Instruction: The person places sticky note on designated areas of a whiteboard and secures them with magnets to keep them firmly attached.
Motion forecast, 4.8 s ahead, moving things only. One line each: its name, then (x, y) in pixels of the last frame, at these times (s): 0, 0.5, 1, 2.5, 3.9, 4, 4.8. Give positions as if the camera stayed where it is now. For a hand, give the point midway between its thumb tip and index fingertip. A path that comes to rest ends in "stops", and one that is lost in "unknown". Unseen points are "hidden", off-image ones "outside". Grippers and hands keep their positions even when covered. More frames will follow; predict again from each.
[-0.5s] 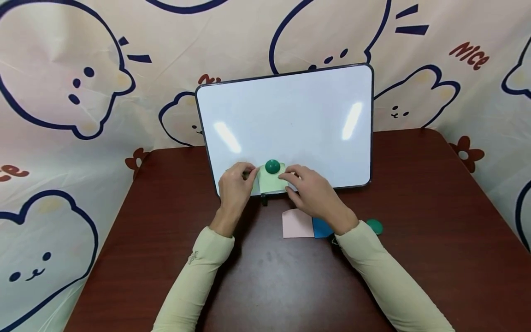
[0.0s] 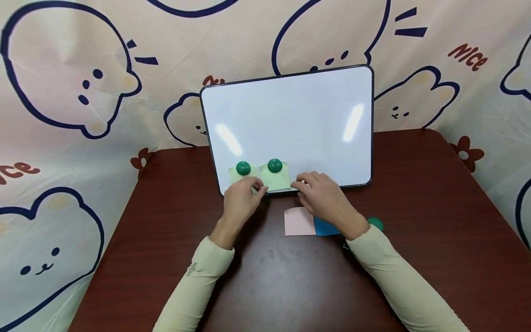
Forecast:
pink sticky note: (300, 221) (300, 221) (300, 221) (295, 218) (298, 203) (298, 201) (300, 198)
round green magnet: (375, 224) (375, 224) hidden (375, 223) (364, 206) stops
left hand: (260, 187) (267, 202) (276, 211) (279, 206) (280, 193) (280, 192) (282, 188)
right hand: (290, 190) (294, 213) (321, 216) (367, 225) (358, 208) stops

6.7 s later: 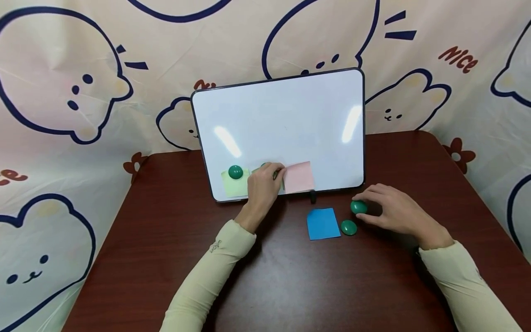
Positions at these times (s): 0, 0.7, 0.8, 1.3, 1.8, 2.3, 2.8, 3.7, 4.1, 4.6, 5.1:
round green magnet: (358, 207) (359, 207) (359, 206) (356, 204) (352, 200) (346, 197) (339, 194) (330, 190) (327, 190) (318, 186) (312, 184)
right hand: (351, 209) (351, 208) (352, 208) (350, 206) (345, 203) (339, 199) (332, 196) (324, 193) (320, 192) (311, 189) (305, 186)

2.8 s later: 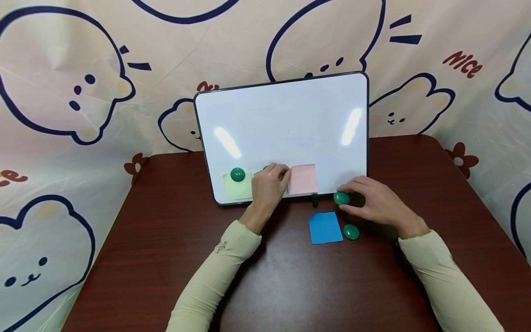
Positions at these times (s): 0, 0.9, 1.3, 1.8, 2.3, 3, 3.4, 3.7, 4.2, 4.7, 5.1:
round green magnet: (342, 198) (333, 194) (329, 193) (321, 189) (314, 188) (307, 178) (305, 173) (303, 171) stops
right hand: (335, 200) (327, 197) (323, 196) (314, 192) (308, 190) (300, 179) (298, 175) (296, 173) (294, 171) (296, 171) (305, 179)

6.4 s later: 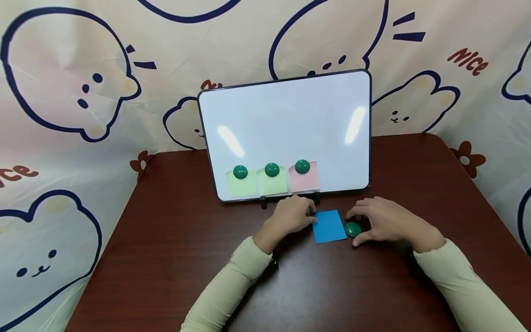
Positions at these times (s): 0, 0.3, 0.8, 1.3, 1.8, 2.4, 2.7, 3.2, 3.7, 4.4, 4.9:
blue sticky note: (329, 226) (327, 227) (327, 227) (323, 220) (324, 208) (321, 208) (318, 204) (320, 198) (323, 194) (329, 187) (330, 185)
left hand: (311, 217) (310, 214) (312, 214) (310, 206) (308, 197) (305, 194) (302, 191) (301, 188) (304, 185) (310, 179) (311, 177)

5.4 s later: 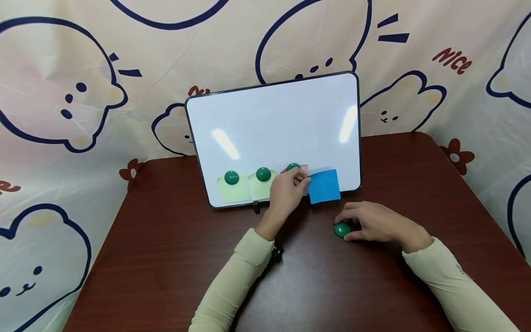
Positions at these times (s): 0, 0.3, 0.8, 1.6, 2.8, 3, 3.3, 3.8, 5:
blue sticky note: (324, 186) (327, 183) (327, 177) (327, 175) (327, 175) (327, 175) (327, 176) stops
round green magnet: (342, 230) (342, 229) (342, 229) (340, 230) (339, 199) (338, 197) (337, 191) (335, 181) (327, 169)
left hand: (304, 178) (307, 174) (309, 168) stops
right hand: (333, 232) (333, 233) (334, 232) (332, 233) (331, 202) (330, 199) (330, 194) (329, 183) (322, 172)

